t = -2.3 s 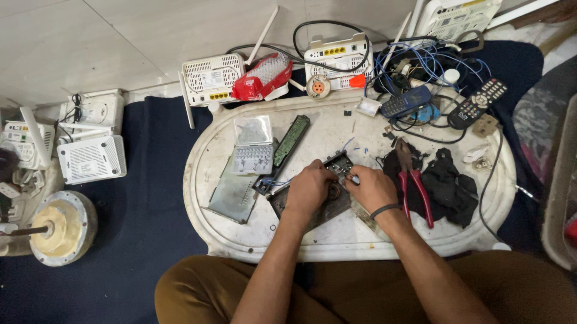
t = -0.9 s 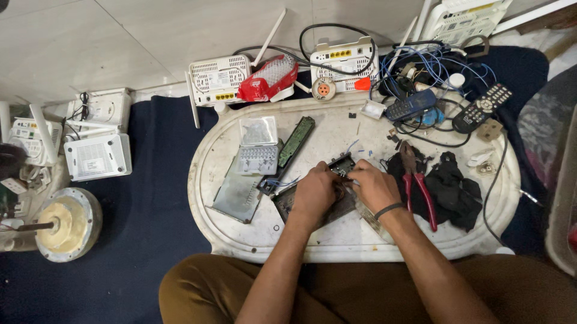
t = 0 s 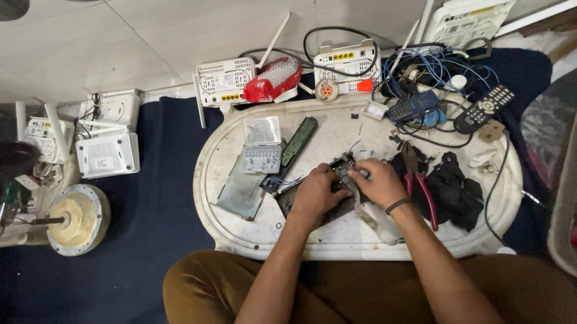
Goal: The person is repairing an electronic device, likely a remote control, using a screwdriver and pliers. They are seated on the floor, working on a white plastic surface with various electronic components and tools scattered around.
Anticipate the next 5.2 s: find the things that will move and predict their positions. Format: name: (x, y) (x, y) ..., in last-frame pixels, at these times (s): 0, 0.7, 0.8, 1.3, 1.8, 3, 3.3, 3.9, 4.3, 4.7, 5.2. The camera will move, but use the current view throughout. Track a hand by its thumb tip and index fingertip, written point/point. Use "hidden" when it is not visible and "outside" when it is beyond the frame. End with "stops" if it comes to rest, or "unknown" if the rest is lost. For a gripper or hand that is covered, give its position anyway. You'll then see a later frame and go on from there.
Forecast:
green-handled screwdriver: (363, 173) (363, 178) (364, 176) (369, 181) (370, 177) (373, 175) (375, 173) (372, 159) (371, 157) (373, 163) (373, 163)
grey ribbon cable: (363, 212) (367, 213) (368, 212) (364, 213) (374, 206) (354, 204) (354, 204) (330, 213) (317, 212) stops
left hand: (349, 195)/(338, 184) (341, 184)/(338, 177) (340, 179)/(339, 172) (342, 171)/(341, 168) (343, 177)/(347, 170) (349, 170)/(349, 166) (349, 168)/(350, 166) (346, 169)/(347, 167) (345, 178)/(347, 177) stops
right hand: (349, 171)/(353, 164) (351, 183)/(357, 177) (352, 181)/(357, 177) (348, 180)/(347, 179) (352, 172)/(347, 173) (358, 166)/(357, 166) (359, 164)/(359, 166) (358, 163)/(359, 154) (369, 161)/(371, 147) (401, 173)/(413, 163) (408, 177)/(418, 178)

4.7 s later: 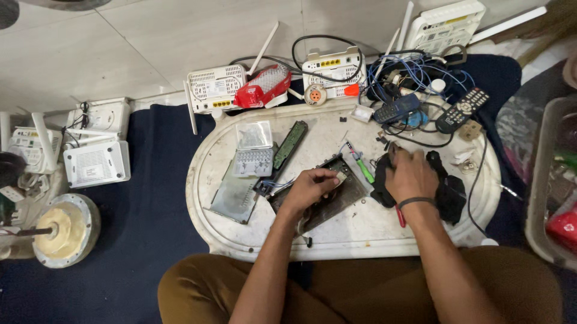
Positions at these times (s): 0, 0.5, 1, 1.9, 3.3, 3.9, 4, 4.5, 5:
red-handled pliers: (397, 180) (400, 178) (399, 178) (402, 160) (341, 186) stops
grey ribbon cable: (307, 214) (309, 216) (307, 218) (307, 216) (294, 205) stops
left hand: (338, 182)/(338, 179) (336, 181)/(337, 182) (334, 187)/(339, 186) (336, 175)/(339, 181) (315, 167)/(319, 172) (317, 167)/(319, 173) (316, 169)/(319, 173) (319, 169)/(320, 172) (321, 167)/(323, 171)
right hand: (387, 173)/(398, 164) (394, 177)/(404, 178) (381, 195)/(403, 181) (399, 174)/(395, 159) (353, 208)/(339, 190) (351, 207)/(337, 189) (351, 209)/(338, 191) (339, 204)/(340, 206) (336, 198)/(350, 204)

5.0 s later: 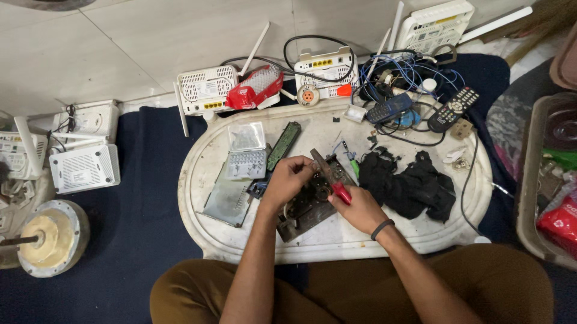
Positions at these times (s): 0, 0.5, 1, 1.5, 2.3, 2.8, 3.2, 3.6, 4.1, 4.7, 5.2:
red-handled pliers: (335, 185) (335, 186) (338, 186) (336, 188) (334, 188) (350, 174) (355, 172) (351, 178) stops
grey ribbon cable: (287, 209) (288, 210) (287, 209) (286, 209) (286, 208) (323, 161) (316, 153) (312, 156) (313, 156) (312, 155) (308, 157)
left hand: (314, 167)/(316, 172) (316, 168)/(317, 172) (316, 168)/(318, 172) (312, 167)/(316, 170) (311, 167)/(313, 172) (345, 177)/(323, 191) (381, 193)/(351, 176) (368, 200)/(351, 188) (363, 196)/(345, 194) (361, 196)/(344, 194) (324, 161)/(321, 162)
right hand: (330, 198)/(344, 204) (331, 194)/(338, 197) (332, 196)/(333, 197) (332, 199)/(331, 199) (327, 196)/(331, 199) (342, 183)/(341, 196) (343, 180)/(343, 191) (339, 185)/(346, 195) (340, 188)/(347, 203) (341, 186)/(344, 198) (345, 189)/(342, 196)

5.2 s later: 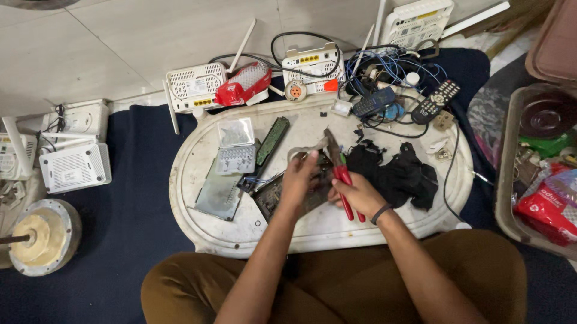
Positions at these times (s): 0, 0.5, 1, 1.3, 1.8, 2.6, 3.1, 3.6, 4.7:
red-handled pliers: (341, 171) (333, 177) (351, 163) (358, 162) stops
grey ribbon cable: (298, 150) (285, 152) (284, 154) (285, 157) (299, 159) (304, 165) (361, 159) (354, 212) (338, 194)
left hand: (314, 153)/(311, 155) (299, 152)/(300, 148) (300, 150)/(301, 148) (308, 155)/(302, 152) (323, 160)/(315, 155) (332, 164)/(327, 159) (304, 168)/(318, 161) (312, 179)/(308, 165) (320, 192)/(317, 176)
right hand: (335, 181)/(332, 188) (331, 185)/(326, 180) (346, 171)/(347, 179) (359, 178)/(369, 153) (334, 166)/(336, 158) (346, 161)/(344, 157) (393, 148)/(386, 143) (326, 177)/(325, 168) (328, 182)/(328, 177)

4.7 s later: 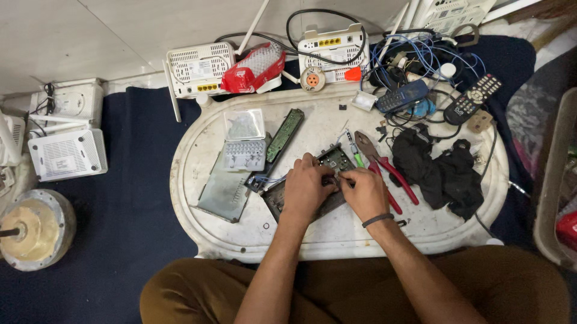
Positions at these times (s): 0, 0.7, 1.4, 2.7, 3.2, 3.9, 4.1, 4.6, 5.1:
grey ribbon cable: (353, 193) (342, 186) (341, 183) (341, 185) (348, 186) (343, 183) (342, 182) (348, 186) (345, 186)

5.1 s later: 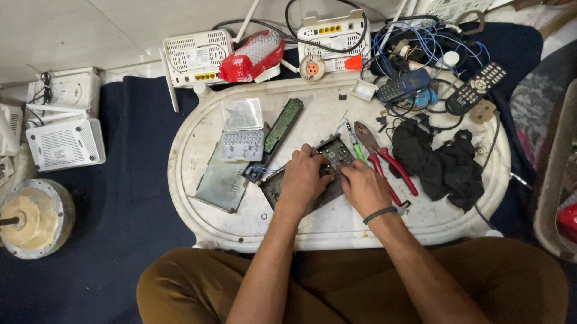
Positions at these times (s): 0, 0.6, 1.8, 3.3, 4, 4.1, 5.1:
red-handled pliers: (377, 154) (377, 154) (377, 154) (376, 154) (364, 184) (364, 184) (359, 185)
grey ribbon cable: (343, 178) (342, 177) (339, 179) (355, 199) stops
left hand: (331, 179)/(326, 163) (332, 180)/(327, 167) (331, 179)/(326, 168) (336, 168)/(332, 166) stops
right hand: (343, 176)/(339, 168) (341, 176)/(339, 168) (339, 177)/(338, 166) (375, 171)/(391, 146) (364, 205)/(366, 168) (364, 206)/(366, 168) (359, 208)/(362, 169)

